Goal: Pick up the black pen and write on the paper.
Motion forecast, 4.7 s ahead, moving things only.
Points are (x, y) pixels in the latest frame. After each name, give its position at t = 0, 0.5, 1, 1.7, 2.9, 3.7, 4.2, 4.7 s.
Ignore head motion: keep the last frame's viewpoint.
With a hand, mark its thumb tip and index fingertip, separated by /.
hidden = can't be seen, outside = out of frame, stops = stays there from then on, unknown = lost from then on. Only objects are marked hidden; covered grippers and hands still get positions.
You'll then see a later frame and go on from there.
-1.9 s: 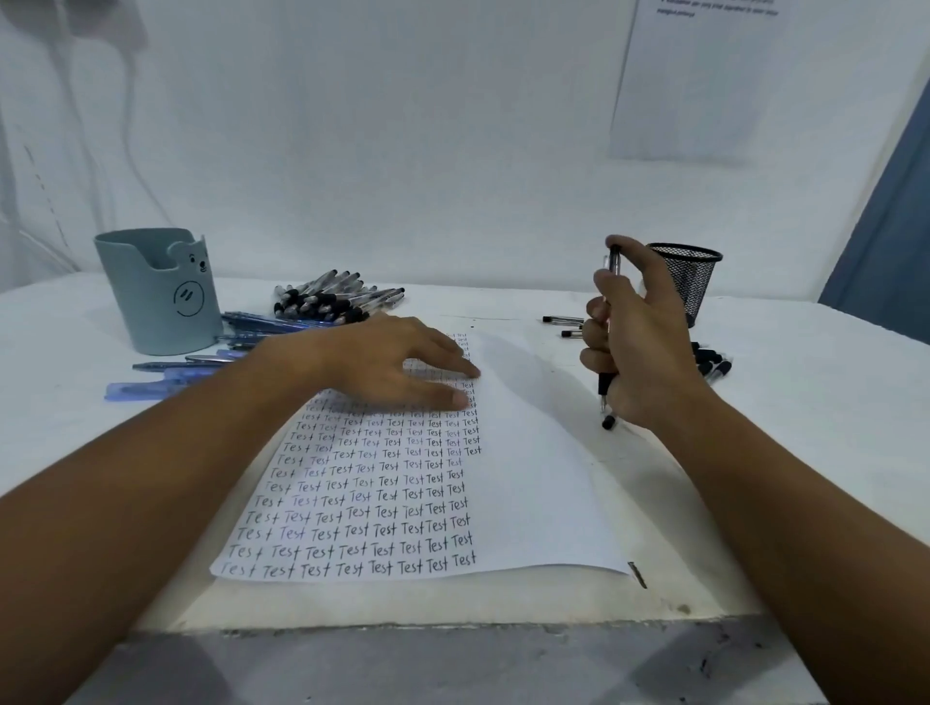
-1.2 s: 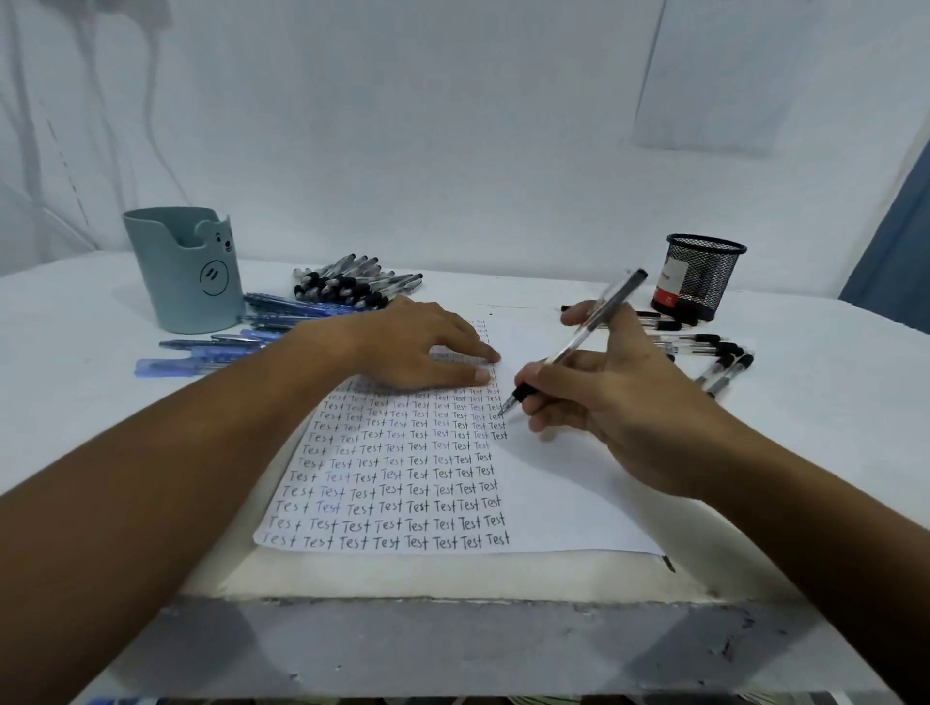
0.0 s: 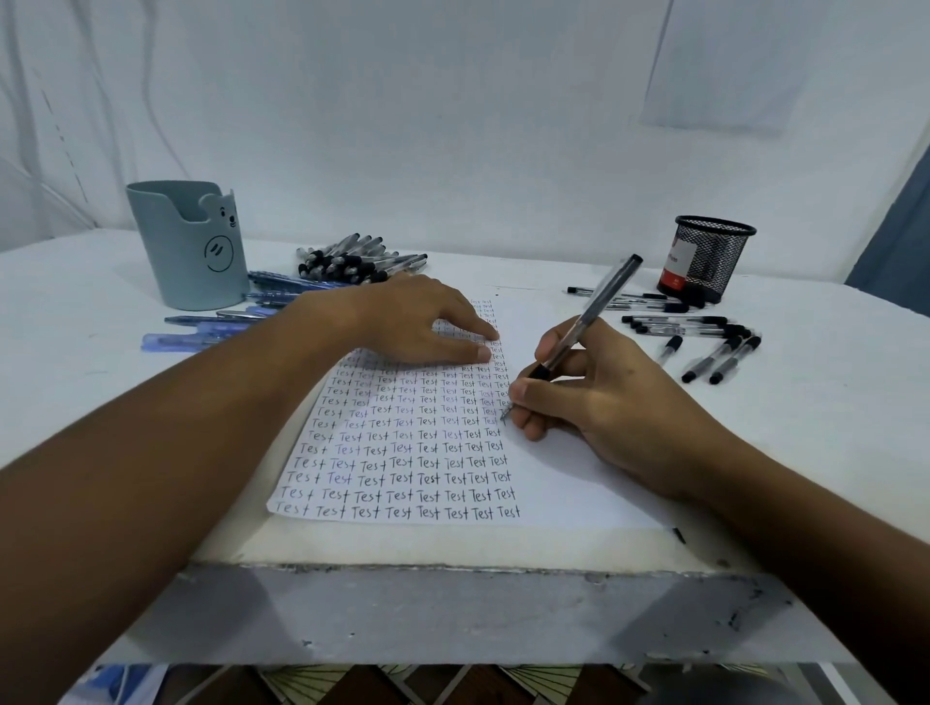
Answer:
clear pen with black grip: (574, 336) (574, 336) (578, 336) (583, 333) (578, 288) (414, 253) (361, 253) hidden
clear pen with black grip: (666, 353) (666, 353) (666, 353) (666, 353) hidden hidden hidden (633, 356)
left hand: (493, 351)/(501, 336) (490, 352)/(501, 336) (491, 351)/(502, 336) (490, 350)/(501, 337) (501, 331)/(490, 322) (401, 256)/(380, 280) (360, 255)/(339, 273) (368, 267)/(339, 272)
right hand: (516, 389)/(542, 358) (520, 392)/(544, 361) (524, 392)/(548, 358) (527, 386)/(550, 357) (601, 262)/(603, 260) (610, 329)/(623, 319) (614, 343)/(611, 330) (635, 322)/(599, 317)

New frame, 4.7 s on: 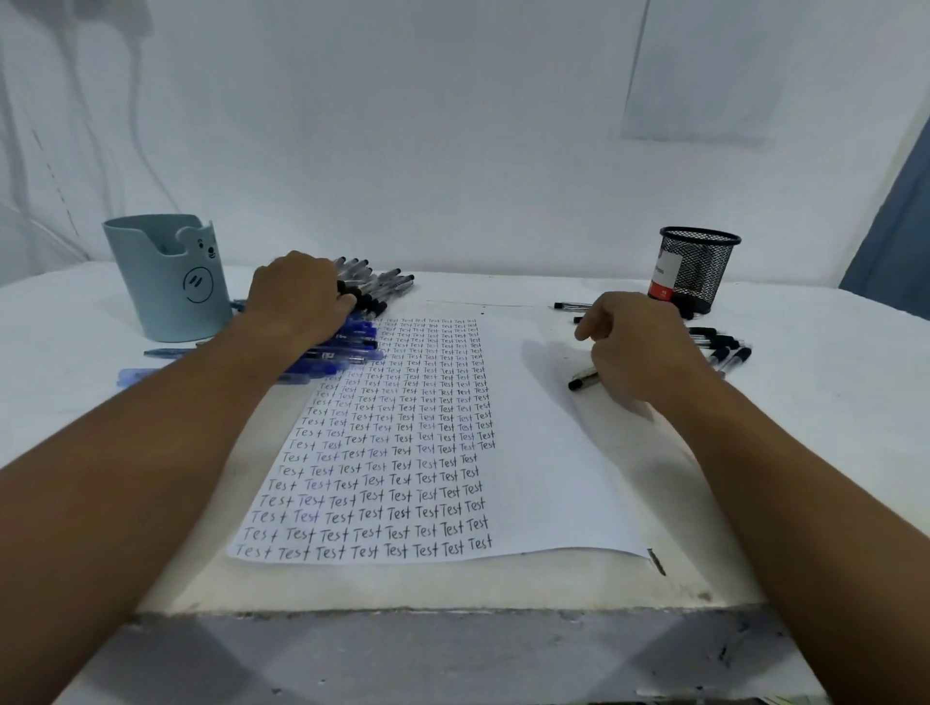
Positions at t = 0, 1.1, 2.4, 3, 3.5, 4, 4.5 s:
clear pen with black grip: (618, 372) (606, 325) (554, 361) stops
left hand: (350, 291)/(321, 297) (471, 360)/(467, 354) (467, 372)/(479, 356) stops
right hand: (618, 337)/(582, 334) (595, 289)/(589, 239) (499, 421)/(520, 378) (493, 426)/(516, 395) (492, 427)/(515, 395) (497, 433)/(518, 396) (500, 432)/(521, 395)

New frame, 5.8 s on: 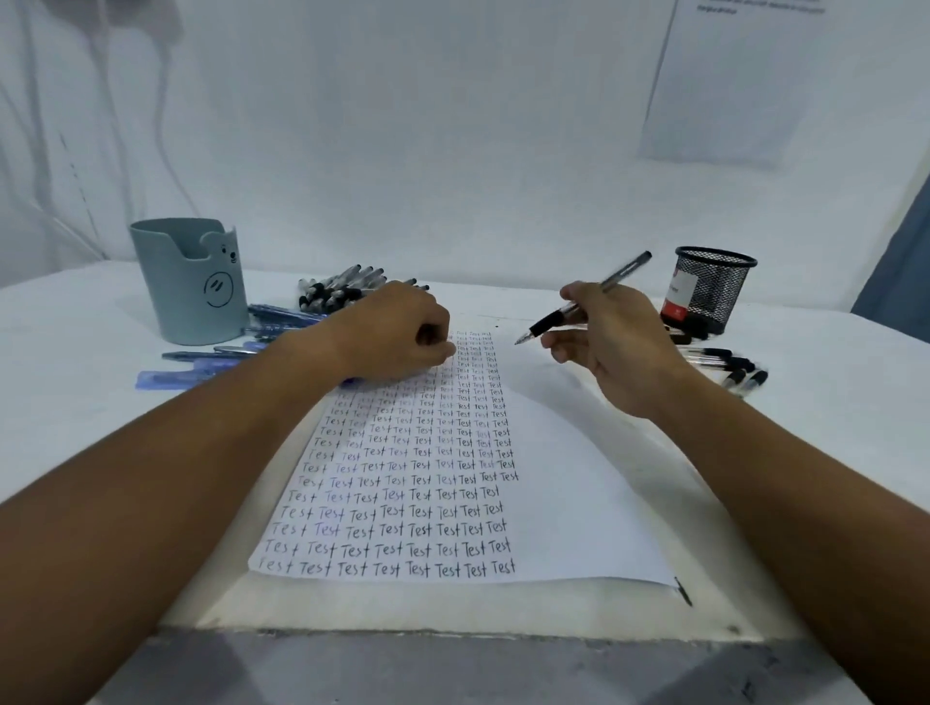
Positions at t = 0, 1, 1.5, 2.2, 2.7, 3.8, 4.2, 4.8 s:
clear pen with black grip: (584, 298) (556, 320) (546, 308) (353, 282) (347, 284) hidden hidden hidden
clear pen with black grip: hidden hidden hidden hidden hidden (609, 332) (613, 333) (579, 385)
left hand: (454, 350)/(432, 355) (500, 352)/(493, 352) (481, 328)/(474, 336) (351, 278)/(331, 293) (346, 288)/(326, 301) (469, 366)/(472, 359) (472, 369)/(473, 361) (488, 399)/(501, 370)
right hand: (567, 293)/(564, 297) (571, 286)/(582, 296) (576, 268)/(586, 292) (635, 353)/(638, 344) (631, 354)/(623, 347) (608, 303)/(589, 247) (600, 299)/(601, 270) (530, 416)/(546, 393)

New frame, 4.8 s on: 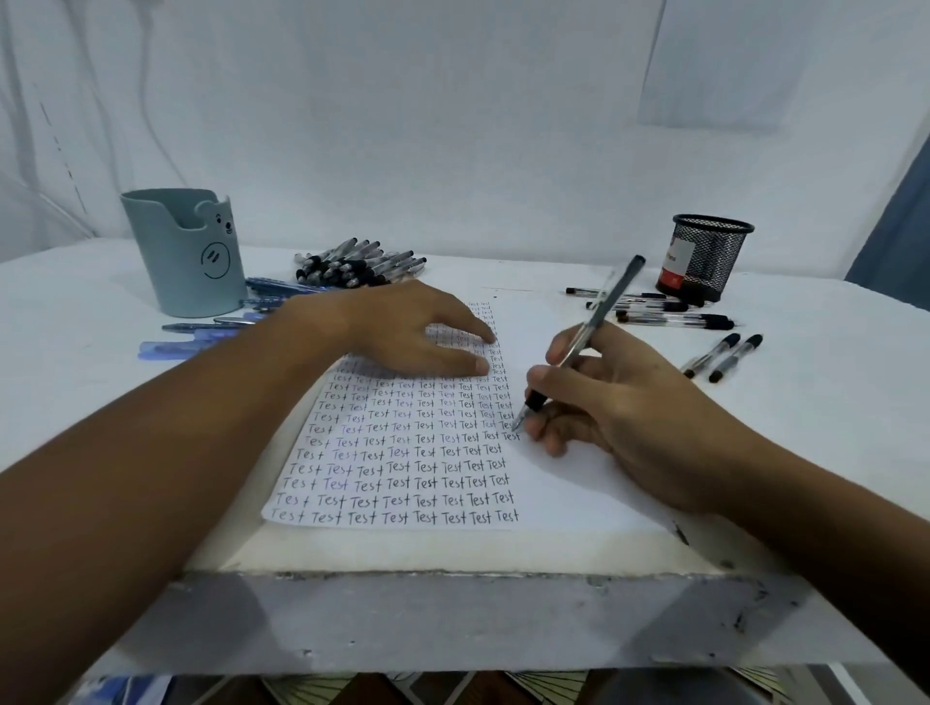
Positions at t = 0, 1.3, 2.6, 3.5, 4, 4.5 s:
clear pen with black grip: (580, 343) (580, 349) (588, 346) (589, 281) (595, 289) (583, 293)
left hand: (489, 363)/(501, 337) (494, 369)/(504, 338) (490, 367)/(503, 339) (468, 328)/(474, 323) (482, 338)/(482, 331) (512, 328)/(505, 313)
right hand: (532, 375)/(547, 353) (516, 416)/(545, 381) (526, 410)/(555, 375) (578, 261)/(564, 292) (614, 251)/(611, 273) (602, 267)/(623, 261)

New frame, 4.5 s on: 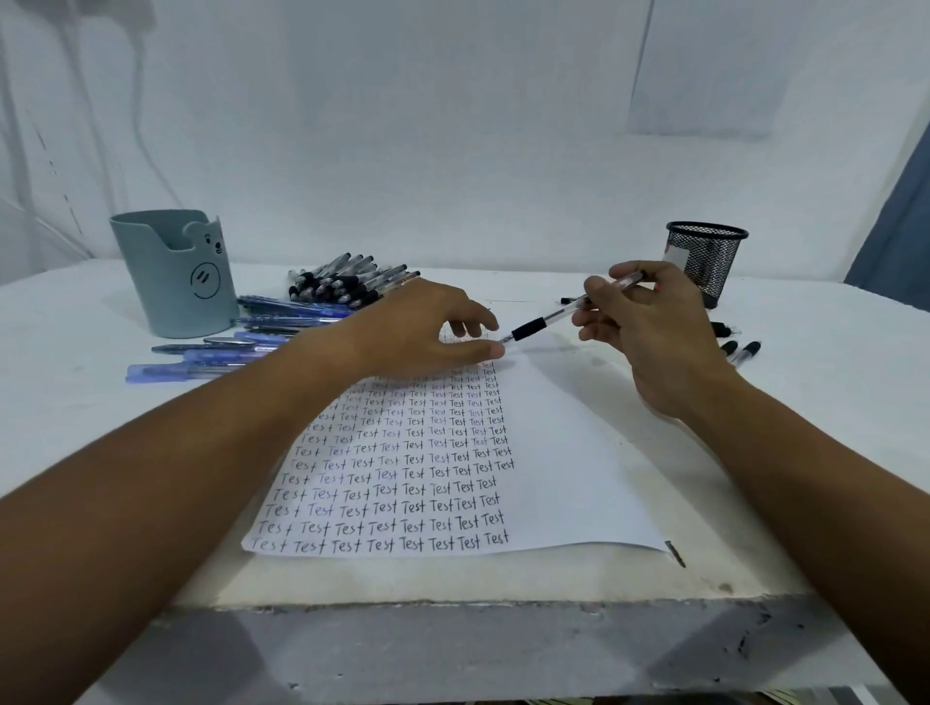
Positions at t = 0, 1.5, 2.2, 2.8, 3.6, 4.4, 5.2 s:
clear pen with black grip: (575, 305) (336, 267) (335, 265) hidden hidden hidden hidden
clear pen with black grip: (725, 350) hidden (658, 348) (645, 333) (614, 260) (643, 312) (572, 381)
clear pen with black grip: (740, 358) (705, 348) (685, 353) (666, 356) stops
left hand: (504, 343)/(497, 327) (331, 260)/(313, 261) (337, 252)/(318, 246) (323, 269)/(340, 266) (445, 318)/(452, 308) (469, 352)/(470, 345) (486, 385)/(503, 356)
right hand: (593, 279)/(614, 272) (595, 344)/(613, 341) (627, 347)/(609, 337) (635, 340)/(616, 318) (593, 267)/(577, 246) (626, 281)/(637, 247) (519, 446)/(537, 412)

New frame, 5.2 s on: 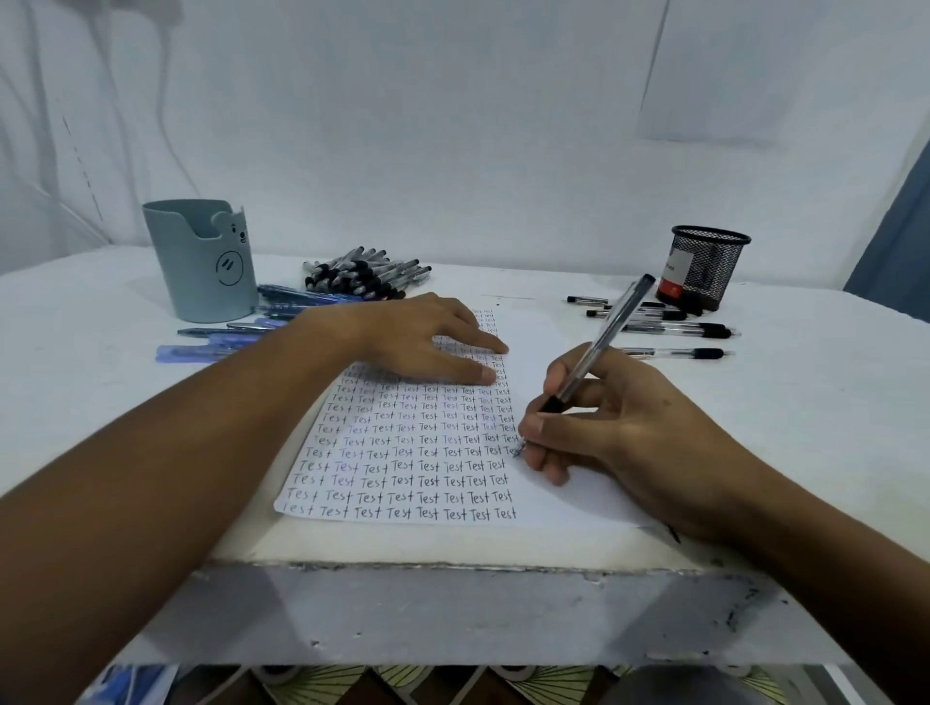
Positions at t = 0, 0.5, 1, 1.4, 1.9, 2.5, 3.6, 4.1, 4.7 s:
clear pen with black grip: (586, 363) (584, 366) (583, 364) (584, 365) (586, 367) (590, 368) (584, 307) (583, 309) (564, 299)
left hand: (497, 374)/(513, 349) (495, 376)/(514, 350) (495, 375)/(513, 348) (494, 375)/(512, 349) (495, 375)/(511, 349) (497, 376)/(511, 350) (466, 330)/(468, 332) (502, 344)/(492, 343) (500, 317)/(494, 322)
right hand: (529, 430)/(547, 399) (524, 431)/(544, 404) (519, 425)/(542, 401) (525, 431)/(546, 404) (527, 433)/(551, 406) (533, 433)/(554, 406) (573, 288)/(584, 293) (594, 277)/(605, 288) (582, 271)/(581, 297)

